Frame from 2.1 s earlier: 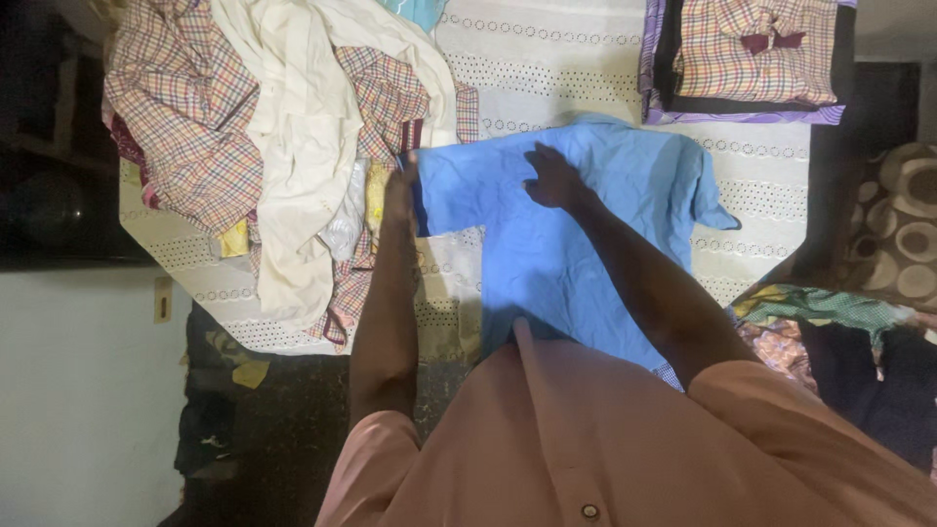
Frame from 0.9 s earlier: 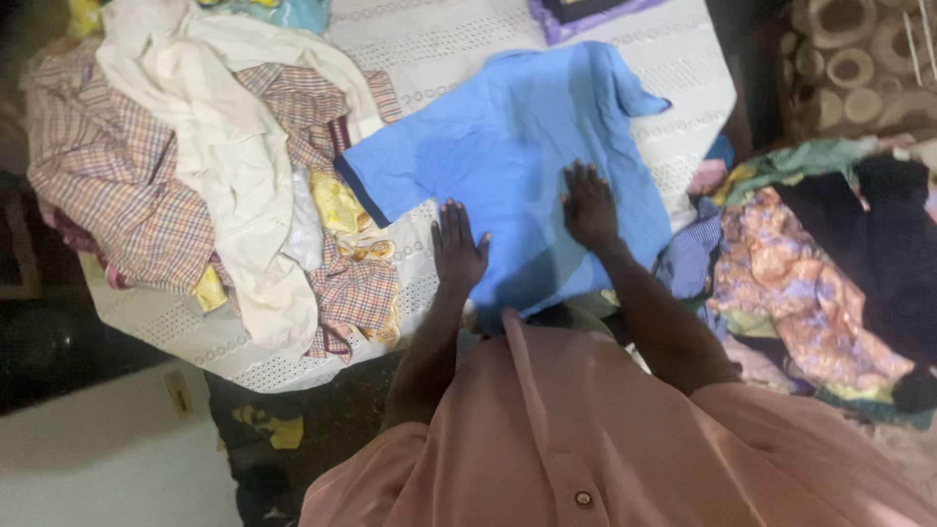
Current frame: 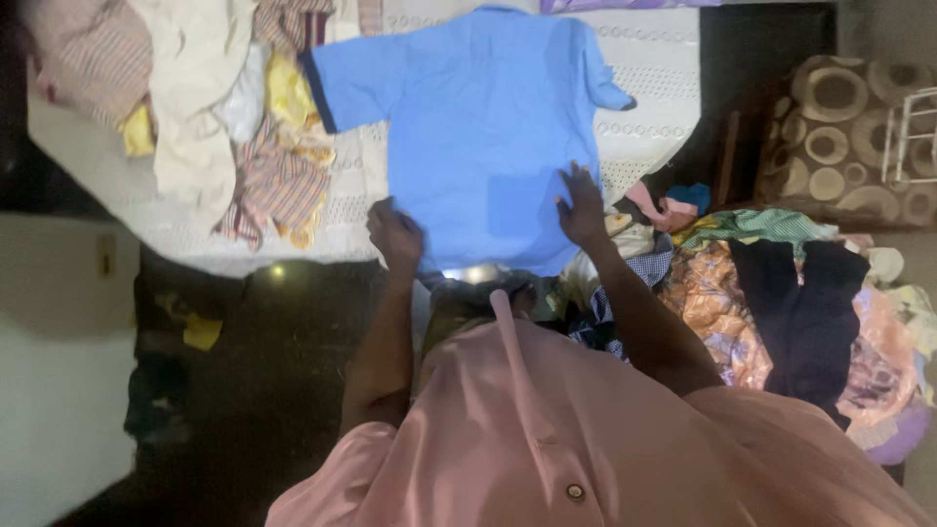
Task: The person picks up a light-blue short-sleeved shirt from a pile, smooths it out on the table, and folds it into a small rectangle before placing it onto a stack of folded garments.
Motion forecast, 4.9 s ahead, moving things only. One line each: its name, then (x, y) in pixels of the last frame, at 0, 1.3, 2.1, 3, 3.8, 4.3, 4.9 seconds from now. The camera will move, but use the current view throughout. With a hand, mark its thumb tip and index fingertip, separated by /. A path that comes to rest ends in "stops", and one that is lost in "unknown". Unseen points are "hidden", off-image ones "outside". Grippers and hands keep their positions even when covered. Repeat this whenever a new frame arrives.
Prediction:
light-blue short-sleeved shirt: (490, 143) (503, 142) (515, 151) (514, 158) (524, 150) (511, 152) (516, 143)
left hand: (404, 219)/(394, 200) (446, 208)/(438, 178) (545, 183)/(535, 161) (547, 183)/(535, 161) (636, 91)/(617, 101) (598, 79)/(594, 91) (602, 65)/(595, 78)
right hand: (556, 199)/(561, 170) (608, 196)/(623, 185) (642, 116)/(645, 106) (662, 130)/(663, 137) (632, 126)/(630, 97) (608, 179)/(617, 172) (597, 168)/(595, 174)

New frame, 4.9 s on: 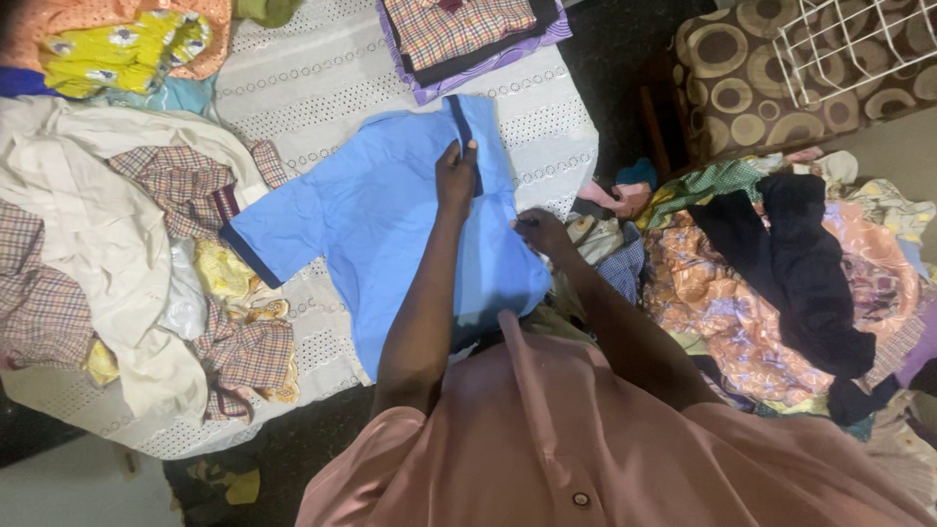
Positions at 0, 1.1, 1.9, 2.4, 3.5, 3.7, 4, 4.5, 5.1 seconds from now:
light-blue short-sleeved shirt: (429, 234) (403, 244) (400, 242) (405, 242) (402, 245) (405, 242) (405, 245) (408, 235) (387, 235)
left hand: (474, 143)/(474, 157) (355, 197)/(351, 216) (447, 250)/(448, 228) (448, 242)/(448, 216) (474, 325)/(467, 323) (478, 325)/(471, 329) (478, 325)/(473, 328) (479, 328)/(470, 328) (382, 271)/(379, 270)
right hand: (514, 223)/(517, 226) (444, 239)/(449, 236) (452, 251)/(455, 245) (511, 319)/(509, 298) (505, 293)/(515, 296) (504, 316)/(500, 312) (509, 328)/(516, 329) (511, 325)/(523, 328) (463, 281)/(469, 282)

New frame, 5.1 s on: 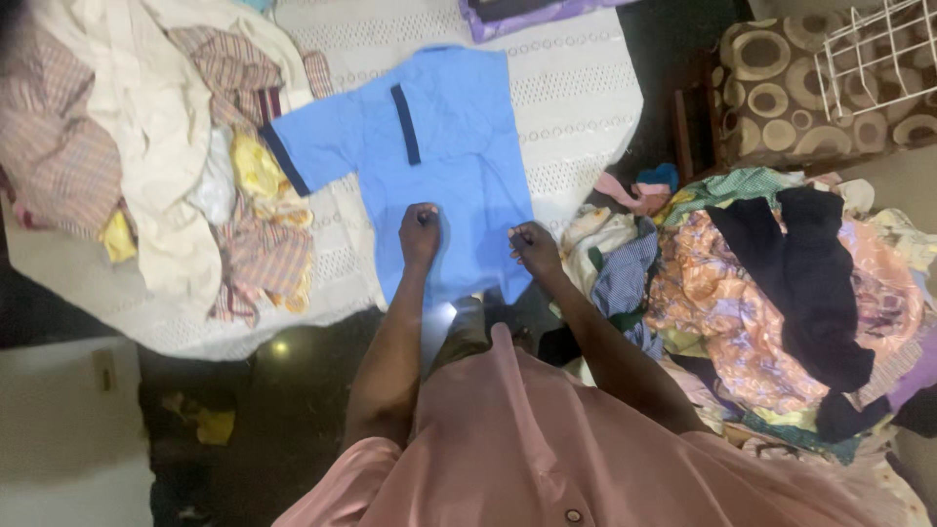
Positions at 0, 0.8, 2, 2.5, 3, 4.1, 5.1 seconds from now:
light-blue short-sleeved shirt: (445, 176) (453, 196) (440, 178) (434, 175) (433, 167) (437, 173) (449, 178)
left hand: (433, 210)/(429, 209) (408, 123)/(394, 113) (504, 182)/(503, 166) (470, 205)/(451, 175) (414, 193)/(392, 176) (296, 139)/(291, 147) (447, 76)/(442, 87)
right hand: (510, 233)/(514, 236) (474, 159)/(481, 140) (509, 120)/(516, 94) (474, 133)/(478, 96) (461, 126)/(467, 87) (368, 233)/(379, 222) (443, 220)/(451, 225)

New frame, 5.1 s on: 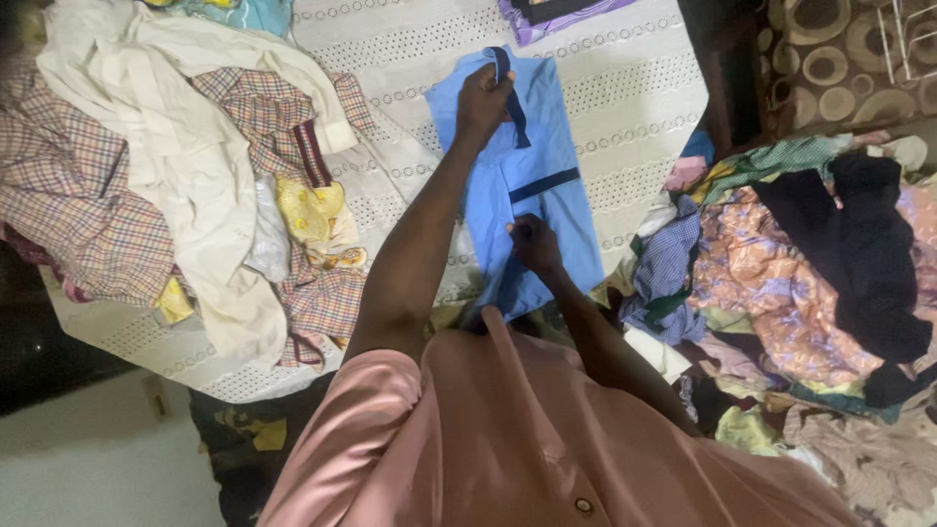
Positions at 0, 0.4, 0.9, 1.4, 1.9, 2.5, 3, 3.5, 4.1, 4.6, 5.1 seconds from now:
light-blue short-sleeved shirt: (515, 183) (523, 174) (522, 167) (523, 166) (527, 157) (523, 157) (526, 156) (514, 170) (514, 170) (518, 176) (517, 166)
left hand: (514, 74)/(508, 86) (552, 90)/(543, 89) (509, 217)/(506, 218) (515, 288)/(502, 270) (510, 301)/(498, 293) (499, 290)/(491, 287) (505, 308)/(500, 301) (479, 273)/(472, 266) (497, 196)/(480, 176) (482, 139)/(477, 127) (467, 131)/(461, 127)
right hand: (508, 226)/(516, 229) (516, 226)/(523, 231) (515, 220)/(519, 223) (509, 217)/(524, 214) (526, 246)/(531, 243) (532, 275)/(544, 263) (543, 297)/(541, 292) (576, 225)/(572, 219) (563, 92)/(581, 74) (548, 116)/(563, 108) (538, 103)/(544, 91)

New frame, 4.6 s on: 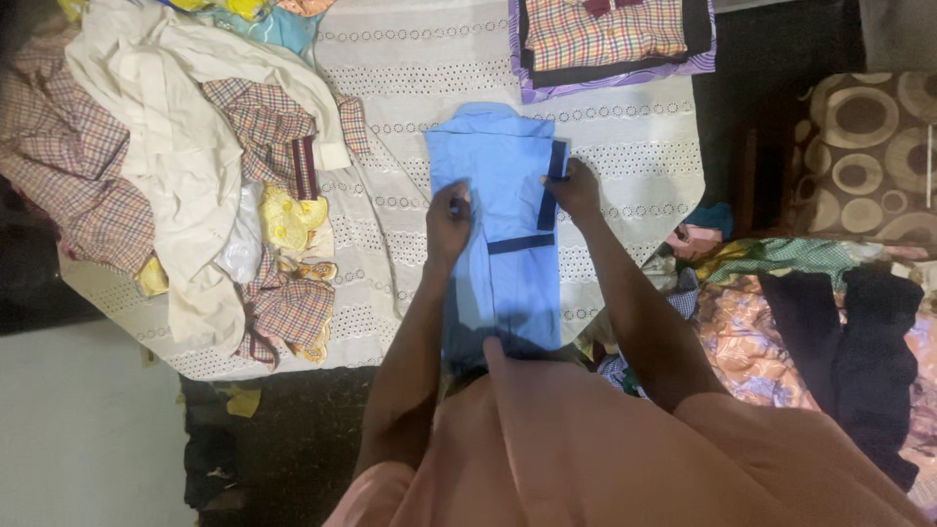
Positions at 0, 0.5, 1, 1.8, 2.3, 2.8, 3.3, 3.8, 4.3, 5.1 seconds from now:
light-blue short-sleeved shirt: (499, 234) (494, 228) (490, 236) (492, 237) (493, 242) (498, 238) (497, 238) (497, 237) (487, 254) (493, 203)
left hand: (465, 196)/(462, 184) (460, 180)/(456, 174) (446, 147)/(450, 154) (441, 167)/(443, 164) (441, 169)/(437, 165) (441, 273)/(430, 264) (434, 342)/(434, 331) (450, 347)/(452, 347) (432, 349)/(428, 332) (443, 236)/(439, 222)
right hand: (543, 181)/(560, 176) (519, 177)/(527, 167) (474, 264)/(462, 253) (513, 239)/(518, 233) (520, 247)/(525, 243) (572, 283)/(573, 279) (560, 313)/(558, 308) (539, 358)/(542, 349) (553, 366)/(565, 334) (556, 245)/(558, 227)

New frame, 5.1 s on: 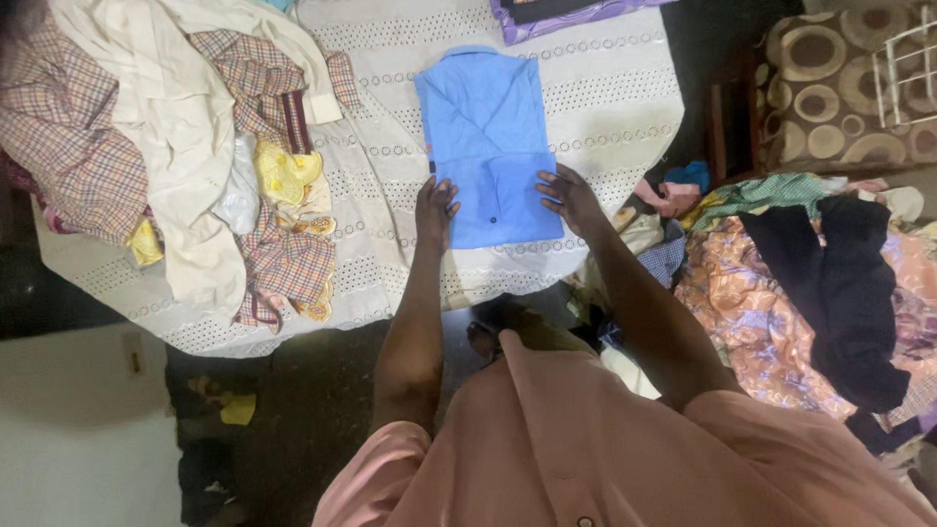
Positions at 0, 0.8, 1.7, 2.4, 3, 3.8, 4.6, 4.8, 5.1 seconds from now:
light-blue short-sleeved shirt: (488, 149) (490, 147) (489, 151) (482, 150) (491, 171) (504, 191) (508, 201) stops
left hand: (443, 186)/(437, 177) (495, 186)/(469, 163) (495, 250)/(456, 208) (457, 243)/(444, 213) (440, 254)/(444, 238) (459, 193)/(456, 192) (493, 204)/(481, 181) (509, 202)/(502, 173) (504, 200)/(485, 174)
right hand: (553, 178)/(552, 167) (519, 194)/(505, 176) (534, 241)/(529, 209) (552, 233)/(533, 211) (561, 238)/(548, 226) (550, 189)/(556, 191) (529, 203)/(545, 173) (511, 203)/(516, 170) (512, 201)/(538, 163)

